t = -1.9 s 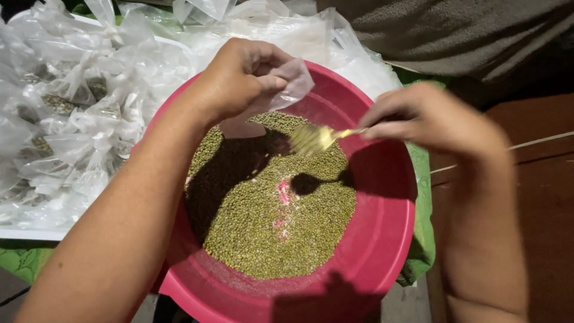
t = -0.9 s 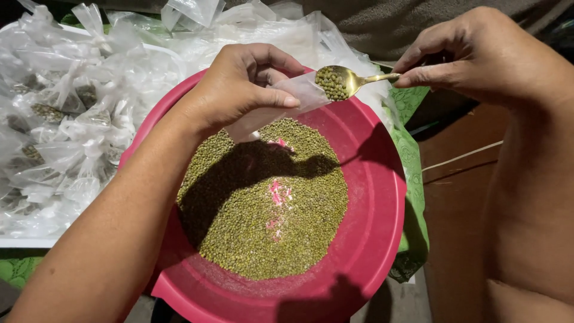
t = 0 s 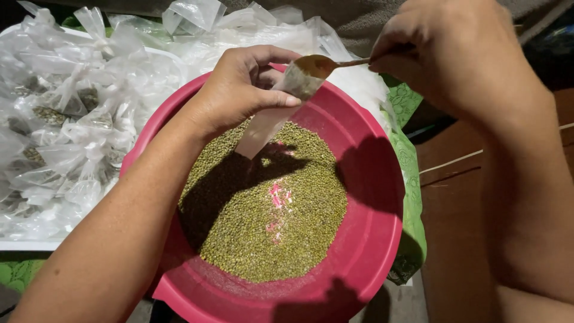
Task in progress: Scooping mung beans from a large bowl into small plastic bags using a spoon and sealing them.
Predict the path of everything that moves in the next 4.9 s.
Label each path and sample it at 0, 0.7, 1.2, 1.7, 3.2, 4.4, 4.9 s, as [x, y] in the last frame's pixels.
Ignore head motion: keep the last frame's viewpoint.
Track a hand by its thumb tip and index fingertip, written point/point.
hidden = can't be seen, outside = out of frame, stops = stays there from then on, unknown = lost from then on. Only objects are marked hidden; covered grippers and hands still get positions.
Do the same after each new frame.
gold metal spoon: [352, 63] [271, 176] [371, 69] [346, 105] [271, 213] stops
small clear plastic bag: [278, 109] [259, 93] [268, 104] [263, 91] [315, 100] [301, 93] [308, 75]
left hand: [297, 107]/[302, 62] [280, 78]/[278, 32] [290, 97]/[296, 47] [279, 77]/[280, 23] [296, 143]/[303, 86] [308, 113]/[299, 119] [282, 88]/[275, 96]
right hand: [379, 63]/[378, 56] [279, 166]/[282, 168] [393, 83]/[391, 74] [359, 116]/[366, 114] [343, 75]/[349, 66] [291, 68]/[277, 76] [351, 48]/[346, 69]

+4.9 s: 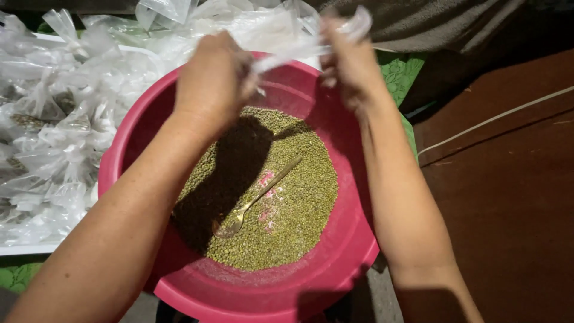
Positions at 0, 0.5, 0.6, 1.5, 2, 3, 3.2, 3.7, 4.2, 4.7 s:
small clear plastic bag: [283, 57] [256, 79] [256, 81] [247, 63] [257, 62] hidden hidden hidden hidden hidden
left hand: [257, 73]/[252, 82] [267, 71]/[255, 76] [265, 79]/[254, 80] [252, 54]/[253, 56] [258, 53]/[263, 63] [54, 122]/[35, 105] [146, 95]/[129, 71] [350, 113]/[352, 104] [346, 98]/[347, 93] [358, 57]/[359, 42]
right hand: [322, 23]/[321, 47] [259, 85]/[258, 94] [263, 82]/[265, 93] [259, 65]/[257, 64] [260, 68]/[258, 57] [325, 195]/[316, 164] [330, 224]/[321, 195] [323, 220]/[328, 205] [323, 213]/[321, 193] [324, 209]/[316, 186]

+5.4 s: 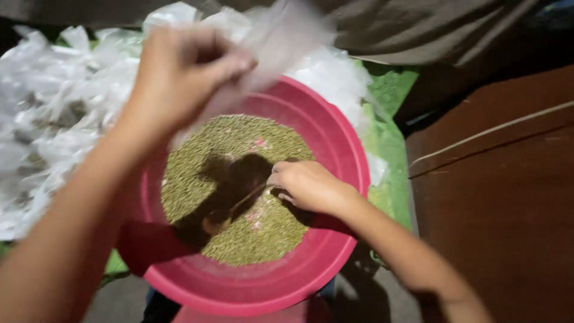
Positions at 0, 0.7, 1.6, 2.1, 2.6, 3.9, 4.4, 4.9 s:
gold metal spoon: [244, 199] [266, 182] [317, 103] [313, 104] [269, 111] [275, 99] [251, 192] [251, 192]
small clear plastic bag: [256, 67] [208, 152] [223, 173] [223, 176] [211, 186] [211, 186] [214, 191] [248, 87]
left hand: [255, 61]/[247, 71] [216, 134]/[211, 124] [231, 160]/[223, 160] [234, 163]/[221, 163] [235, 166]/[239, 150] [228, 158]/[231, 131] [230, 161]/[241, 137] [261, 86]/[266, 75]
right hand: [281, 191]/[279, 189] [281, 187]/[279, 191] [368, 102]/[345, 96] [363, 102]/[340, 96] [328, 103]/[319, 103] [316, 94]/[310, 99] [267, 162]/[254, 131] [273, 47]/[275, 34]

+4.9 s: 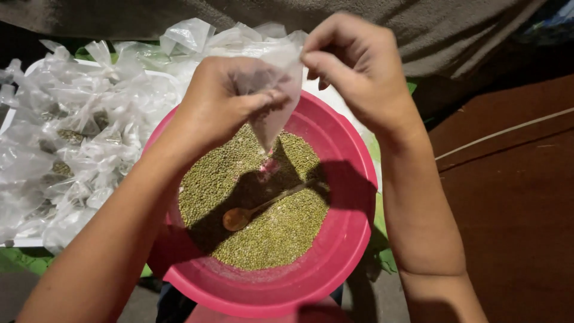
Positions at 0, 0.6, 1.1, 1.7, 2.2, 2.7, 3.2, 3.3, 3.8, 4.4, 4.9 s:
small clear plastic bag: [274, 99] [291, 94] [280, 92] [309, 104] [277, 89] [235, 85] [268, 108] [265, 118] [269, 92] [253, 92] [263, 96]
left hand: [283, 97]/[288, 87] [308, 96]/[306, 114] [277, 109]/[281, 118] [303, 115]/[285, 130] [262, 119]/[257, 110] [241, 56]/[226, 60] [276, 123]/[271, 114] [275, 122]/[274, 112] [274, 97]/[274, 85] [264, 86]/[256, 87] [270, 82]/[270, 95]
right hand: [300, 62]/[303, 51] [317, 44]/[316, 43] [272, 86]/[269, 75] [364, 56]/[351, 68] [319, 57]/[307, 54] [255, 105]/[247, 94] [277, 79]/[289, 89] [275, 81]/[285, 85] [297, 77]/[299, 67] [260, 101]/[265, 99] [270, 90]/[271, 91]

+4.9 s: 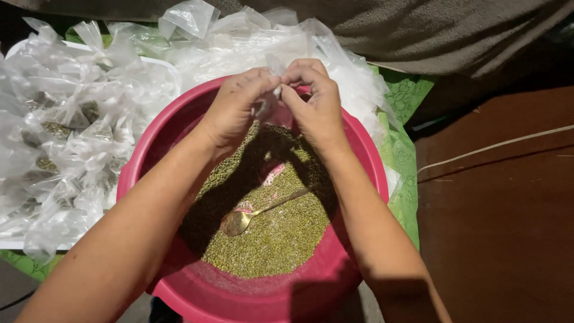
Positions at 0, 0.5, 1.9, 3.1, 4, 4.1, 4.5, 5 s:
small clear plastic bag: hidden hidden [400, 105] [271, 143] [257, 144] [255, 144] [255, 142] [261, 139]
left hand: [280, 79]/[278, 94] [279, 89]/[279, 87] [181, 104]/[155, 64] [284, 105]/[288, 86] [285, 105]/[278, 72] [281, 102]/[276, 68] [270, 98]/[278, 61] [274, 123]/[274, 71]
right hand: [278, 86]/[280, 87] [280, 95]/[279, 92] [410, 106]/[409, 107] [320, 93]/[336, 34] [289, 75]/[289, 115] [326, 56]/[289, 110] [296, 75]/[287, 88] [293, 90]/[294, 81]

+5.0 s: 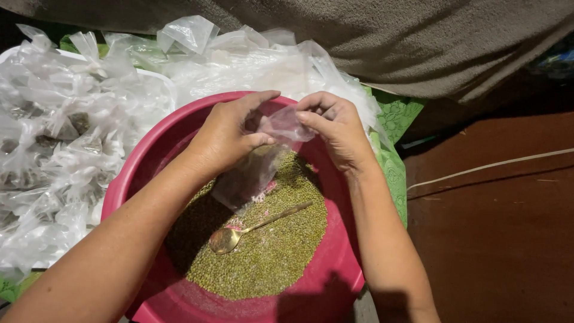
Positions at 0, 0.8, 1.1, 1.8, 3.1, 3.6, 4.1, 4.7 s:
gold metal spoon: [261, 224] [261, 218] [258, 221] [360, 122] [257, 237] stops
small clear plastic bag: [262, 160] [247, 128] [251, 133] [273, 166] [275, 146] [273, 145] [288, 132] [304, 126]
left hand: [275, 144]/[278, 95] [243, 91]/[253, 89] [251, 102]/[260, 94] [278, 145]/[295, 131] [284, 151]/[294, 110] [303, 124]/[313, 134] [296, 120]/[307, 132] [301, 133]/[298, 146]
right hand: [296, 115]/[296, 105] [277, 208]/[275, 210] [273, 216]/[272, 216] [400, 134]/[391, 119] [308, 102]/[311, 101] [298, 104]/[301, 116] [334, 89]/[335, 97] [347, 78]/[334, 99]

